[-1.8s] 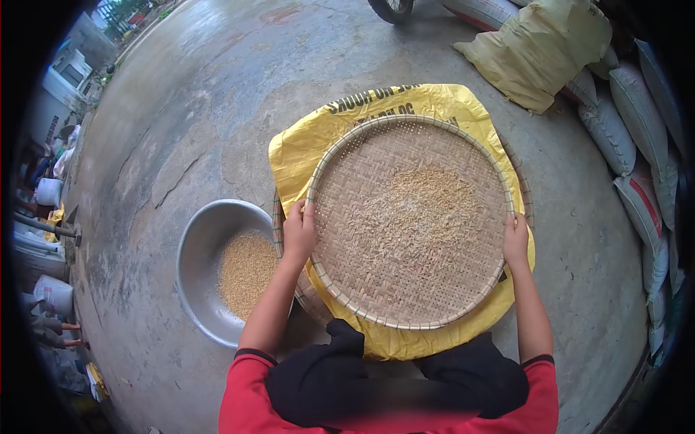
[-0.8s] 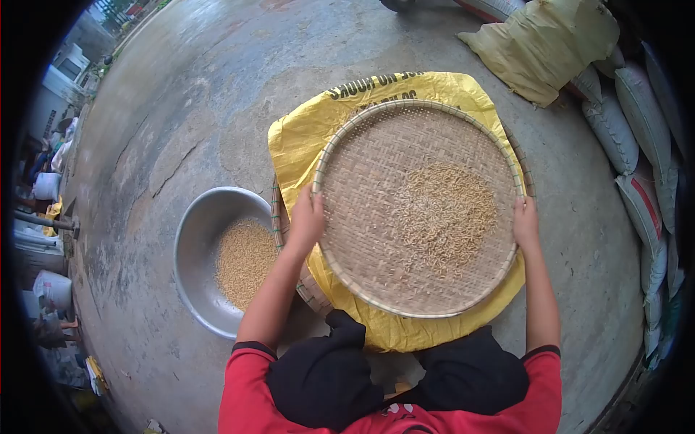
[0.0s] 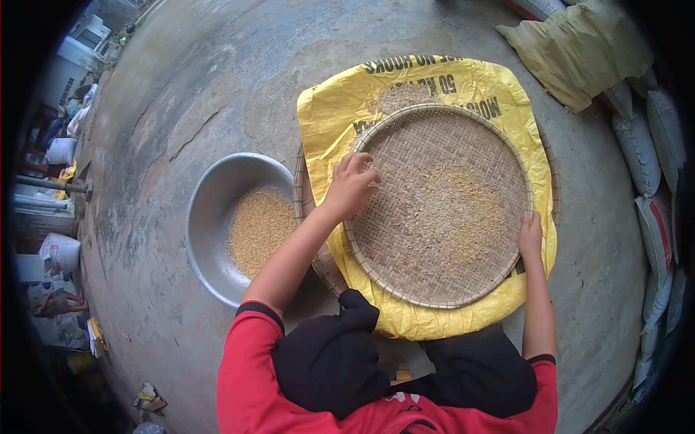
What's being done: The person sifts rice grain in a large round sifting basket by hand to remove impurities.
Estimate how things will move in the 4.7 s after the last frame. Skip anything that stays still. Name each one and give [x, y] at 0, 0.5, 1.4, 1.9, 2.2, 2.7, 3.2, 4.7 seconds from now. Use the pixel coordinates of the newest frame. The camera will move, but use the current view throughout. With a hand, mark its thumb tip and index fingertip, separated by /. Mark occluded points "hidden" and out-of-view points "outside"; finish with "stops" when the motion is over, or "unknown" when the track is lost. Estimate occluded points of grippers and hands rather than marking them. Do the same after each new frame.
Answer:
left hand: [375, 189]/[375, 181] [377, 188]/[377, 185] [258, 211]/[242, 198] [383, 185]/[385, 173] [408, 185]/[408, 178] [411, 174]/[408, 169] [413, 182]/[412, 178] [384, 202]/[380, 196]

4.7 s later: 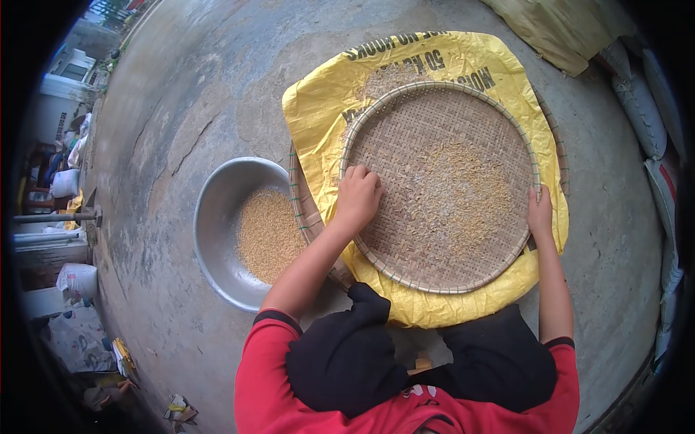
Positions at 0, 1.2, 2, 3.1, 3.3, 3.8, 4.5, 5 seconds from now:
left hand: [381, 190]/[376, 184] [331, 182]/[328, 180] [395, 210]/[392, 205] [401, 211]/[399, 203] [400, 212]/[399, 205] [251, 215]/[250, 219] [403, 229]/[406, 223] [402, 224]/[403, 219]

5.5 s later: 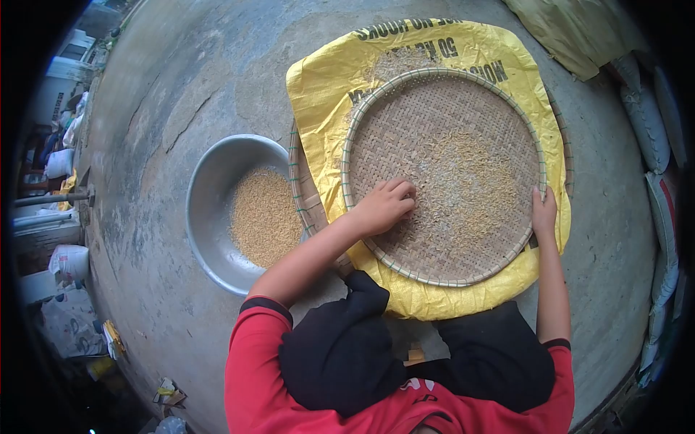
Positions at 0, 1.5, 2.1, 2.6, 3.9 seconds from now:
left hand: [407, 217]/[408, 210] [399, 228]/[398, 223] [371, 217]/[368, 204] [392, 226]/[390, 218] [345, 210]/[344, 204]

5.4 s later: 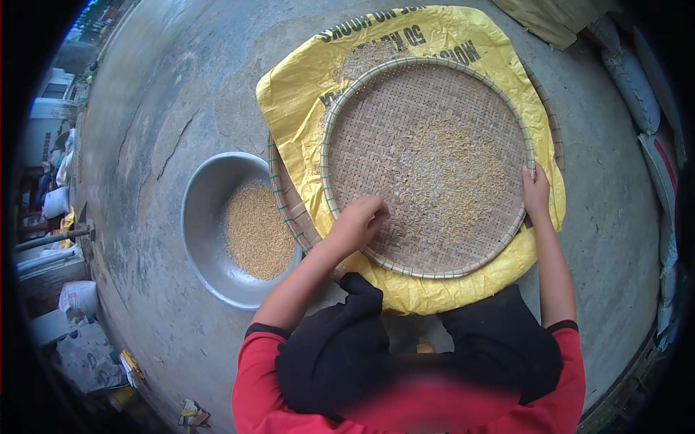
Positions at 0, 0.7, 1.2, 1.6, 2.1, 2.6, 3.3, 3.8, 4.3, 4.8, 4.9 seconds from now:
left hand: [384, 217]/[383, 212] [389, 216]/[390, 206] [401, 219]/[403, 211] [268, 224]/[261, 220] [389, 237]/[393, 226] [399, 235]/[399, 229] [256, 233]/[247, 225] [393, 246]/[397, 236] [397, 235]/[396, 227] stops

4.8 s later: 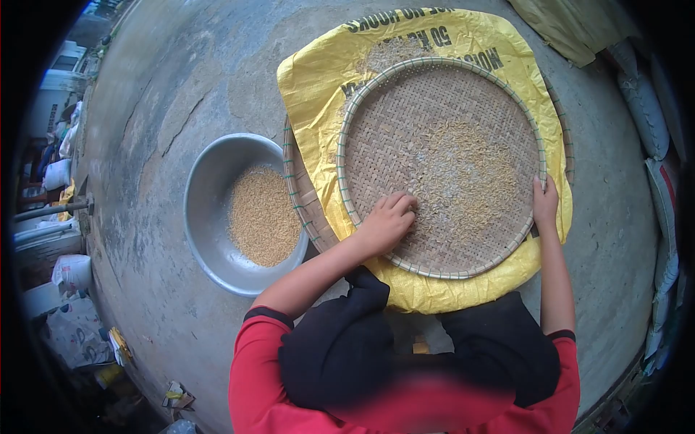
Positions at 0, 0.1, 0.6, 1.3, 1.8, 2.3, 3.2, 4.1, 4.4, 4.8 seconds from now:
round woven bamboo sifting basket: [442, 168] [442, 168] [443, 168] [444, 168] [444, 168] [443, 168] [444, 168] [446, 167] [451, 168] [456, 167]
left hand: [411, 229]/[409, 220] [410, 229]/[408, 221] [267, 213]/[253, 202] [421, 135]/[426, 119] [439, 134]/[438, 125] [435, 129]/[437, 122] [395, 134]/[387, 132] [316, 57]/[308, 48] [473, 129]/[467, 114] [508, 180]/[513, 169]

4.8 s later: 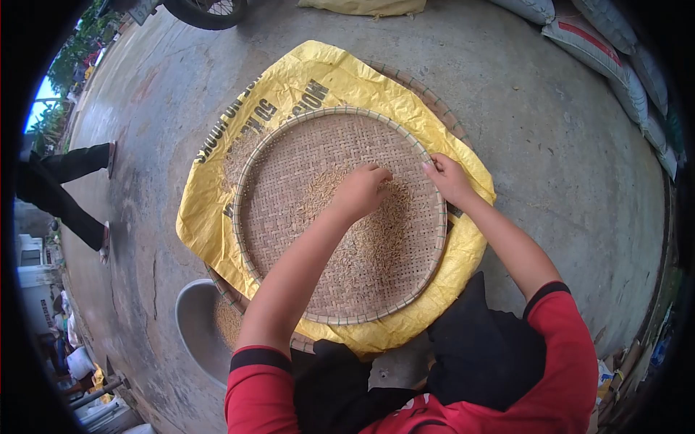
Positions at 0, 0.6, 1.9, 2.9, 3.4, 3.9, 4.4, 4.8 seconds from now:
left hand: [387, 194]/[387, 179] [393, 190]/[391, 186] [300, 198]/[299, 181] [274, 212]/[270, 209] [228, 324]/[220, 322] [286, 210]/[284, 201] [288, 206]/[284, 204] [211, 303]/[205, 304]

